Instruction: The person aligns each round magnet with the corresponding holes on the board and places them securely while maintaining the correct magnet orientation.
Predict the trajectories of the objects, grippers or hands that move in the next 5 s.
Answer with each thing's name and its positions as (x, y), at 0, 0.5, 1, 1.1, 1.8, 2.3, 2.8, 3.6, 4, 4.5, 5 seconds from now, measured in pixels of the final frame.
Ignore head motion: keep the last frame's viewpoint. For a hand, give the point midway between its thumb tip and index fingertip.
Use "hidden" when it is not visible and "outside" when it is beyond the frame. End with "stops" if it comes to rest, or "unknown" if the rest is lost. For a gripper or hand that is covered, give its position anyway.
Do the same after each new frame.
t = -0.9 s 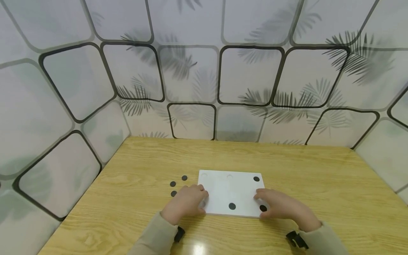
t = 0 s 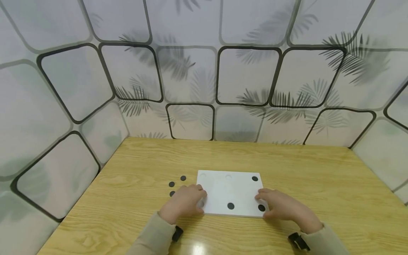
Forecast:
left hand: (204, 206) (199, 196) (195, 193) (194, 192) (184, 186) (180, 187) (179, 186) (179, 189) (175, 194) stops

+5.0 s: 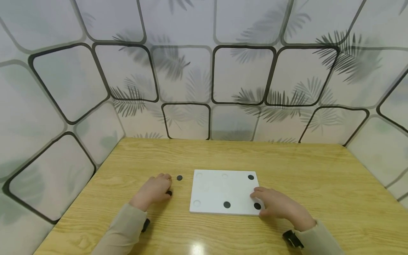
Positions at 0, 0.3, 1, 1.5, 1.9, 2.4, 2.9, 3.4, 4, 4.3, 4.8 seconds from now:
round black magnet: (170, 193) (170, 192) (170, 193) (170, 193) (178, 187) (196, 178) (212, 175) (223, 173) (226, 175) stops
left hand: (169, 195) (169, 194) (170, 195) (169, 195) (175, 190) (193, 182) (209, 178) (220, 177) (223, 177) stops

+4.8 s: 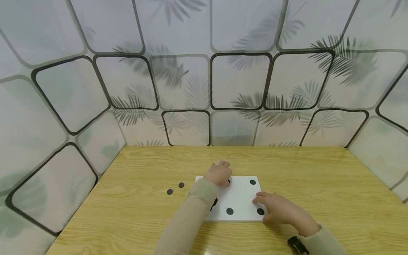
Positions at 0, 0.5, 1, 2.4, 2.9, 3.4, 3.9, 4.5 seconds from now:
left hand: (227, 182) (227, 181) (226, 182) (206, 189) (190, 190) (182, 192) (176, 191) (170, 193)

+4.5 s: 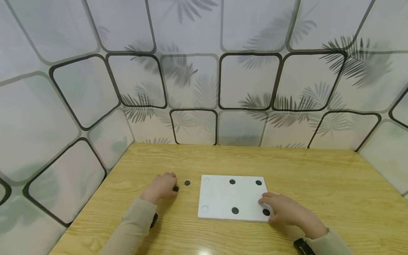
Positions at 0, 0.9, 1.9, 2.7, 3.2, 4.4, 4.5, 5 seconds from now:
round black magnet: (175, 188) (177, 189) (182, 192) (196, 202) (204, 206) stops
left hand: (177, 190) (177, 191) (179, 194) (195, 202) (203, 203) (205, 208) (205, 208) (203, 205)

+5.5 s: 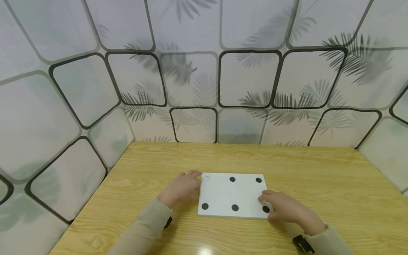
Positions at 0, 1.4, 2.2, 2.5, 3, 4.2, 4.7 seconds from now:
round black magnet: hidden (188, 180) (190, 181) (191, 182) (200, 179) (207, 178) (207, 178)
left hand: (195, 194) (187, 181) (187, 184) (189, 183) (199, 180) (206, 176) unknown

